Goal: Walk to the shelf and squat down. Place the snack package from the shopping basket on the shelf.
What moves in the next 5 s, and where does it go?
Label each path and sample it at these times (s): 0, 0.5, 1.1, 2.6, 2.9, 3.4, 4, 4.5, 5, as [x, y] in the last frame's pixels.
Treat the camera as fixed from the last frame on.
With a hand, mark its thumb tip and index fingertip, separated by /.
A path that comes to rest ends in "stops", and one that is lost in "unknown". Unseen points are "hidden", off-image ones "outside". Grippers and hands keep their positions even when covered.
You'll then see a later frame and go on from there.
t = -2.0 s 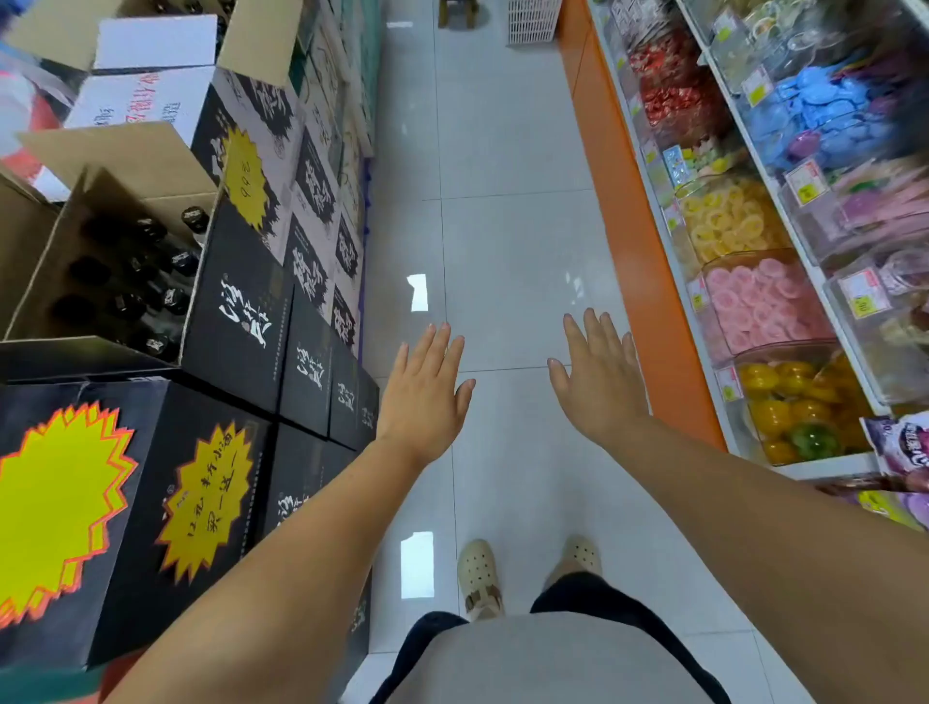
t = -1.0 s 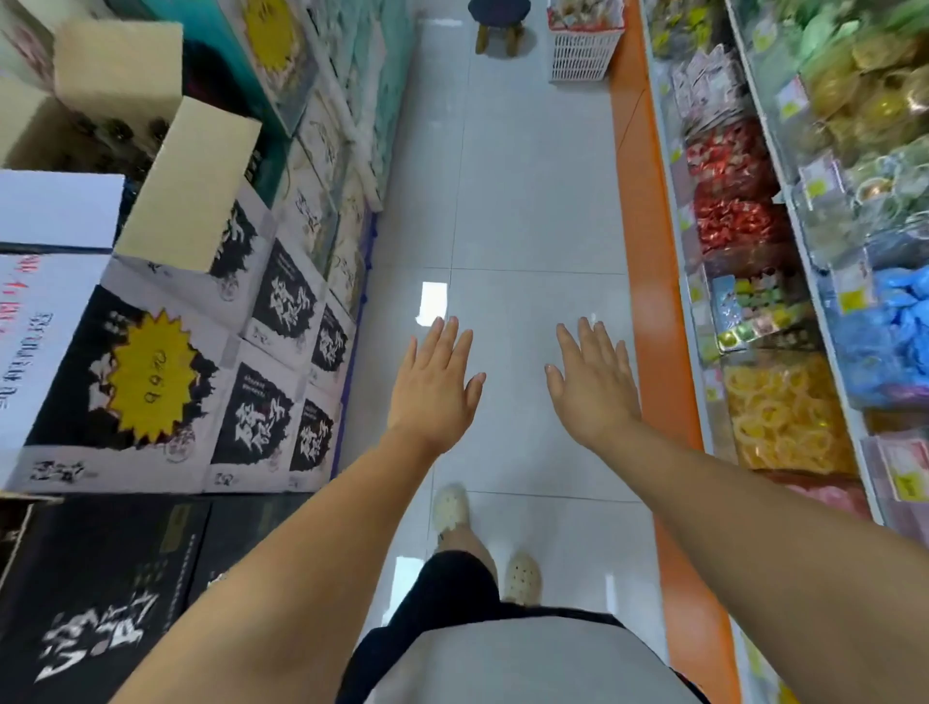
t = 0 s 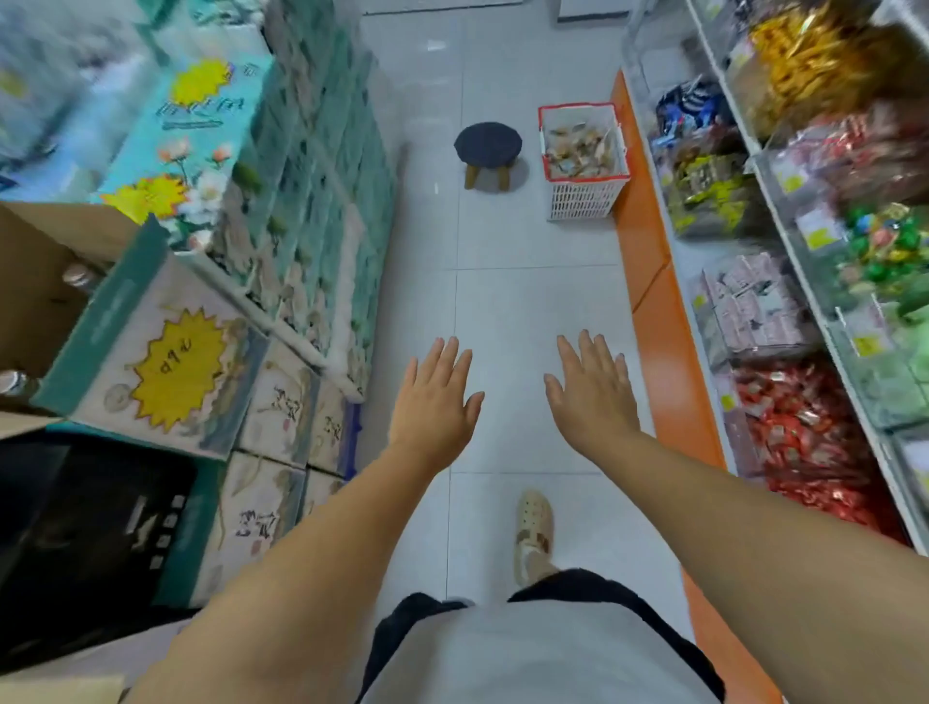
clear snack packet with teal label: hidden hidden hidden hidden hidden hidden hidden [580, 110] [585, 72]
left hand: [477, 387]/[461, 343] [478, 183]/[466, 159] [479, 37]/[474, 23] outside outside [590, 52]/[604, 59] [576, 128]/[591, 134] [577, 108]/[589, 112] [584, 73]/[591, 84]
right hand: [556, 370]/[568, 331] [537, 178]/[547, 156] [532, 46]/[545, 32] outside outside [593, 79]/[606, 86] [577, 138]/[580, 150] [588, 117]/[583, 119] [585, 80]/[587, 83]

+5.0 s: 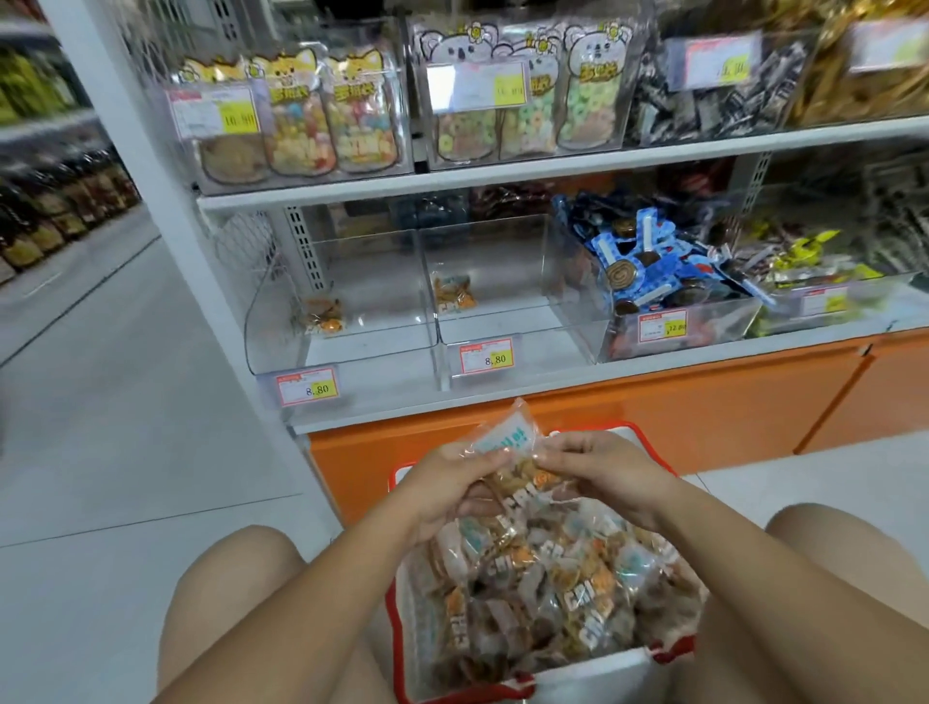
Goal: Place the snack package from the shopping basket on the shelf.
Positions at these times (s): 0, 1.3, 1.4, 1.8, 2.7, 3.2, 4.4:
clear snack packet with teal label: [515, 456] [471, 294] [465, 297] [453, 297] stops
clear snack packet with teal label: hidden hidden hidden hidden hidden [477, 517] [488, 473]
left hand: [514, 459]/[514, 453] [445, 300]/[423, 268] [444, 299]/[423, 267] [447, 301]/[427, 268] [469, 562]/[475, 500] [480, 542]/[460, 488] [490, 489]/[487, 476]
right hand: [535, 457]/[529, 459] [468, 299]/[480, 297] [461, 303]/[472, 302] [450, 299]/[475, 293] [534, 518]/[527, 490] [493, 506]/[492, 511] [511, 473]/[506, 464]

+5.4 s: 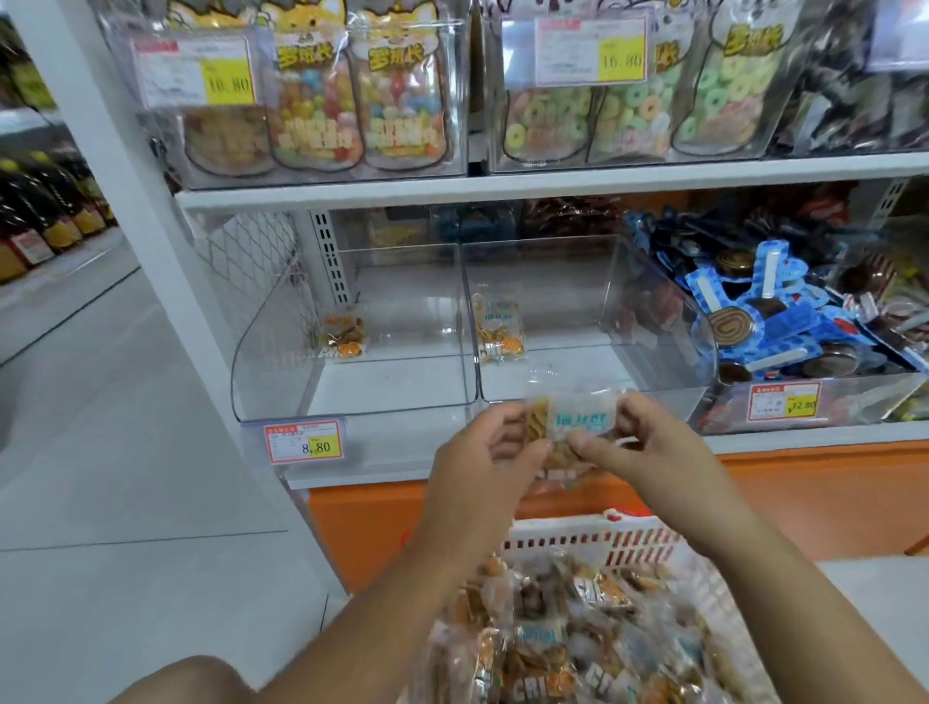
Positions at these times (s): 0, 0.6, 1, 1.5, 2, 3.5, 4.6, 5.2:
clear snack packet with teal label: [570, 428] [506, 345] stops
clear snack packet with teal label: hidden hidden hidden hidden [537, 598] [552, 598] [511, 372] [512, 370]
left hand: [544, 437]/[541, 402] [497, 359]/[472, 307] [493, 362]/[462, 310] [560, 577]/[554, 529] [530, 595]/[533, 610] [559, 586]/[552, 566] [504, 387]/[476, 327] [580, 644]/[574, 585]
right hand: [570, 437]/[571, 418] [510, 349]/[525, 351] [518, 307]/[540, 298] [599, 610]/[612, 563] [557, 598]/[549, 570] [565, 589]/[549, 582] [508, 360]/[529, 352] [639, 643]/[652, 621]

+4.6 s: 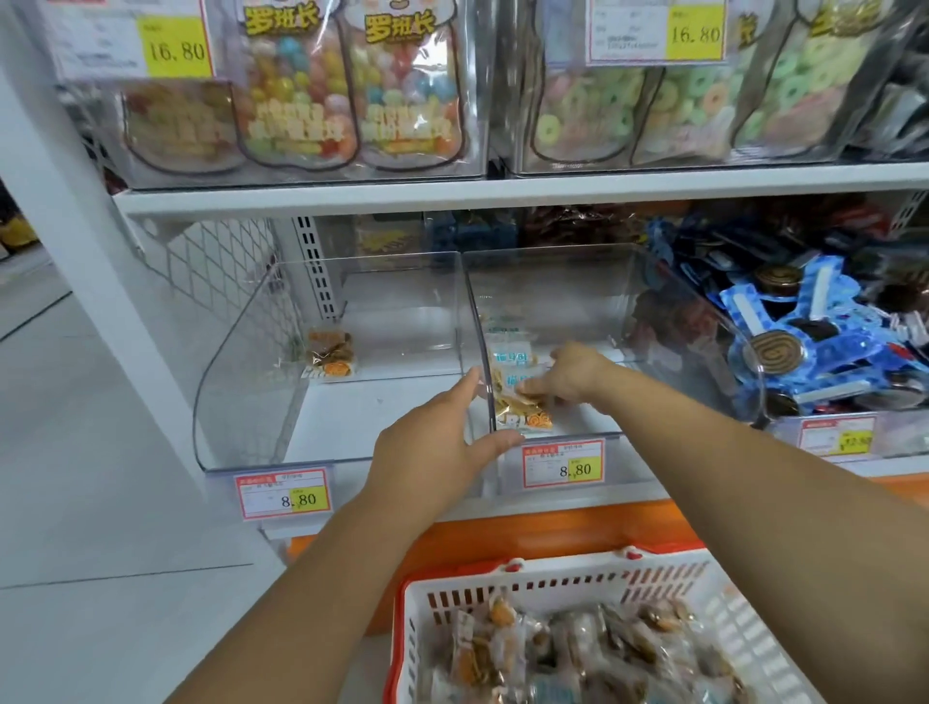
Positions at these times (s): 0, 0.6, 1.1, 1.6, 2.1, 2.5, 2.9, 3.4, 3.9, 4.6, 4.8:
clear snack packet with teal label: hidden hidden [660, 697] [639, 672] [620, 648] [611, 660] [626, 630] [614, 307] [560, 328] [562, 344] [562, 344]
left hand: [523, 426]/[488, 352] outside/[599, 648] outside/[624, 666] [616, 691]/[615, 667] [615, 681]/[600, 649] [598, 670]/[583, 628] [598, 651]/[595, 620] [519, 385]/[480, 311] [520, 429]/[482, 353] [621, 626]/[619, 564] outside/[580, 699]
right hand: [519, 385]/[541, 374] outside/[682, 679] [683, 641]/[700, 656] [652, 629]/[636, 629] [632, 683]/[618, 663] [627, 670]/[621, 653] [636, 649]/[620, 622] [615, 300]/[632, 294] [540, 322]/[569, 320] [683, 527]/[667, 516] [652, 703]/[642, 646]

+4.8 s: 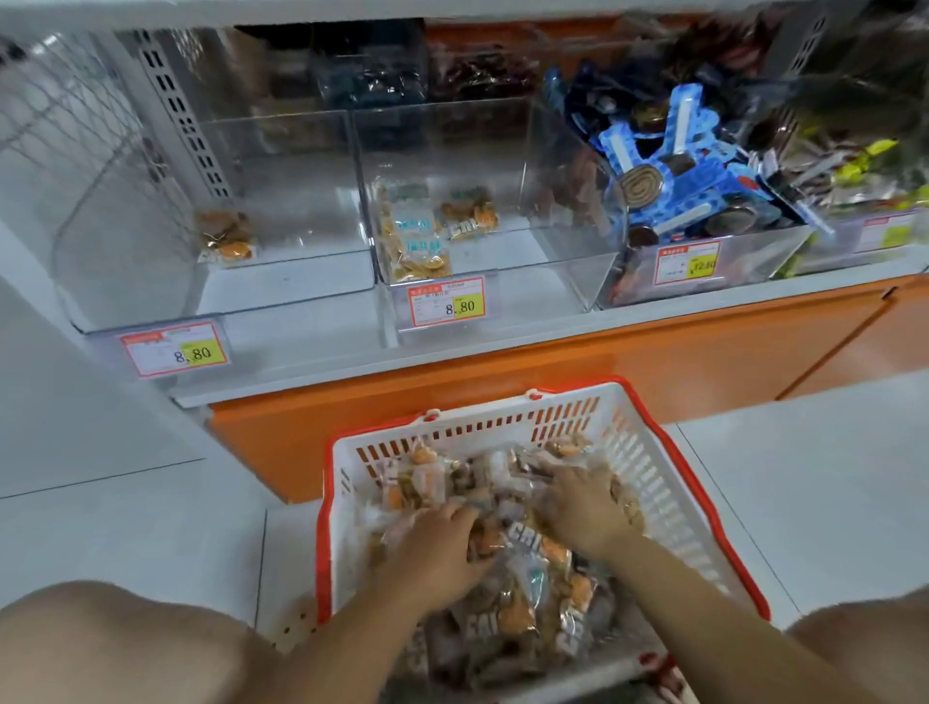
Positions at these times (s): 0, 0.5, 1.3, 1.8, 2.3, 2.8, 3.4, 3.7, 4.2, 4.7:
clear snack packet with teal label: hidden [523, 497] [512, 421] [438, 238] [424, 274] stops
clear snack packet with teal label: hidden hidden hidden hidden hidden hidden [508, 503] [506, 495] [493, 513] [483, 448]
left hand: [510, 556]/[487, 505] [517, 514]/[493, 472] [489, 429]/[488, 407] [383, 263]/[364, 215] [390, 265]/[368, 208] [467, 452]/[490, 427] [497, 521]/[479, 488] [497, 521]/[490, 499] [479, 490]/[481, 486] [461, 403]/[465, 394]
right hand: [544, 499]/[540, 464] [533, 468]/[533, 431] [506, 430]/[508, 415] [448, 259]/[463, 254] [431, 290]/[462, 271] [516, 467]/[516, 476] [505, 506]/[533, 506] [515, 473]/[523, 494] [508, 475]/[503, 490] [495, 450]/[489, 443]

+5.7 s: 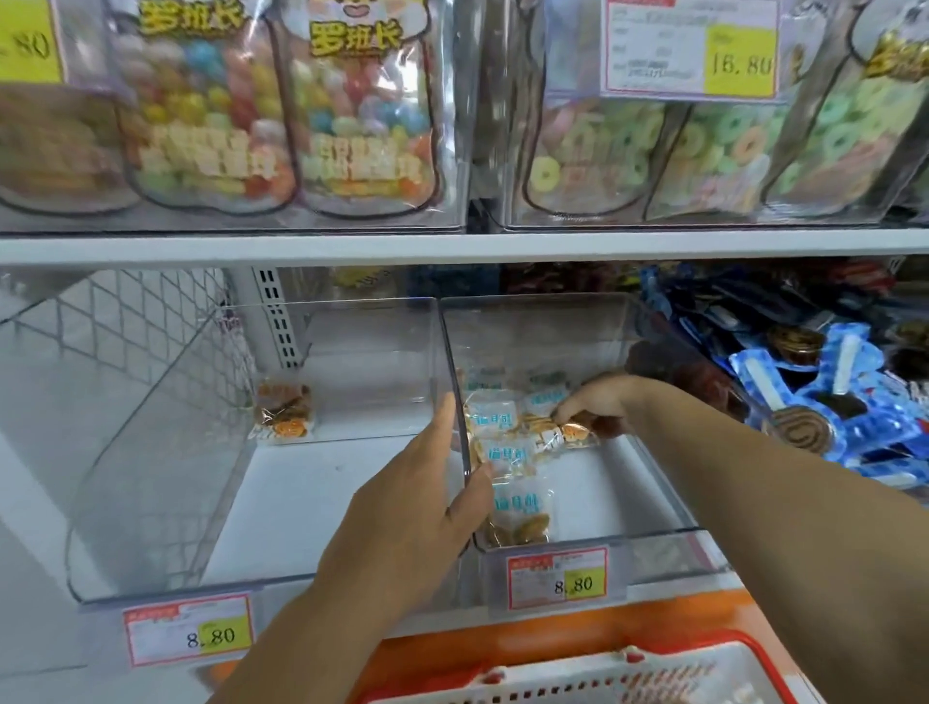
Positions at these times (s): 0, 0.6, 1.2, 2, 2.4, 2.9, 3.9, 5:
clear snack packet with teal label: [556, 417] [549, 411] [547, 400] stops
clear snack packet with teal label: hidden hidden hidden outside outside outside [561, 437] [572, 446]
left hand: [493, 452]/[452, 366] [493, 454]/[458, 373] outside outside outside outside [493, 477]/[458, 392] outside
right hand: [555, 428]/[560, 431] [562, 408]/[559, 411] [676, 699]/[650, 699] outside outside outside [558, 444]/[584, 447] outside

